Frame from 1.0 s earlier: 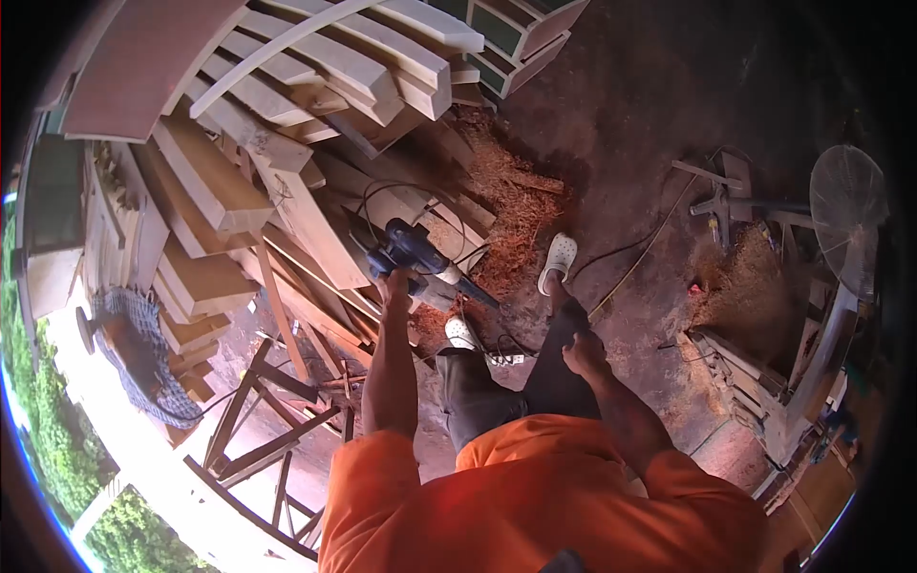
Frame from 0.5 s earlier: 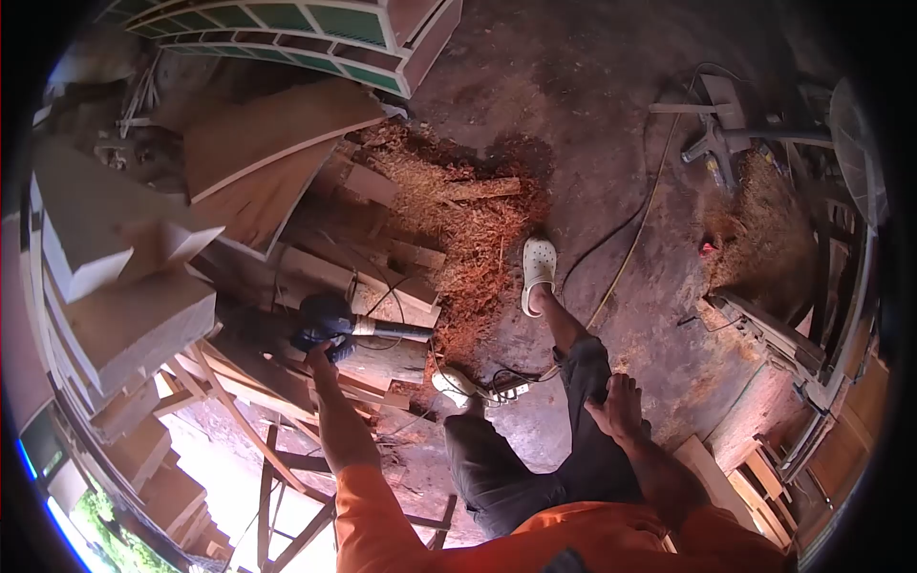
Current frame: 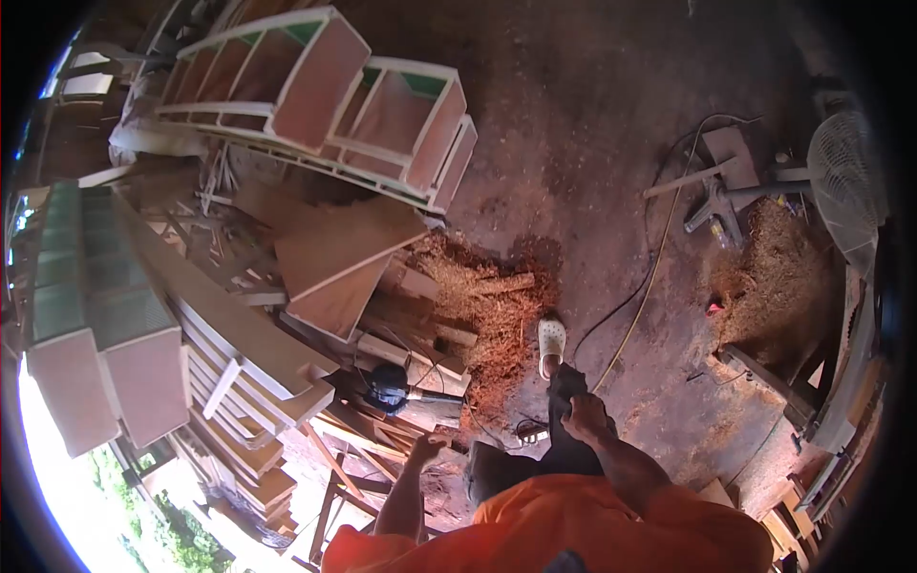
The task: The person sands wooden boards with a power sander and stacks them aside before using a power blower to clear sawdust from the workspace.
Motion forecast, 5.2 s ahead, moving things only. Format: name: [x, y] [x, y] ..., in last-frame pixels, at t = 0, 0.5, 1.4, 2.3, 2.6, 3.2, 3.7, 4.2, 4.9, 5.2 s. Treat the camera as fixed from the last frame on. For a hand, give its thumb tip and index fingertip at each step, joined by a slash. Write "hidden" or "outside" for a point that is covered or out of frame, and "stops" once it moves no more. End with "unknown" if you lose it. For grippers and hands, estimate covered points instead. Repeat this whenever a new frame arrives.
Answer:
left hand: [444, 439]/[439, 434] [481, 307]/[482, 307] outside unknown
right hand: [566, 415]/[578, 399] [644, 340]/[654, 337] [709, 40]/[709, 44] outside unknown

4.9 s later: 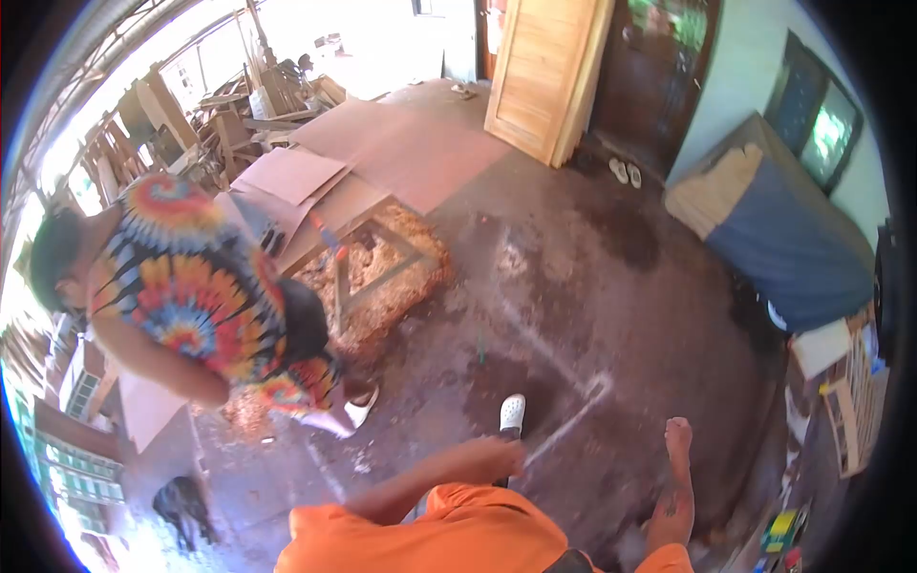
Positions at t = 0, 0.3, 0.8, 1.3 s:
left hand: [523, 475]/[518, 460] [573, 268]/[566, 263] [518, 151]/[517, 157] [521, 121]/[522, 127]
right hand: [667, 423]/[666, 424] [633, 369]/[628, 374] [623, 258]/[623, 265] [539, 106]/[543, 110]

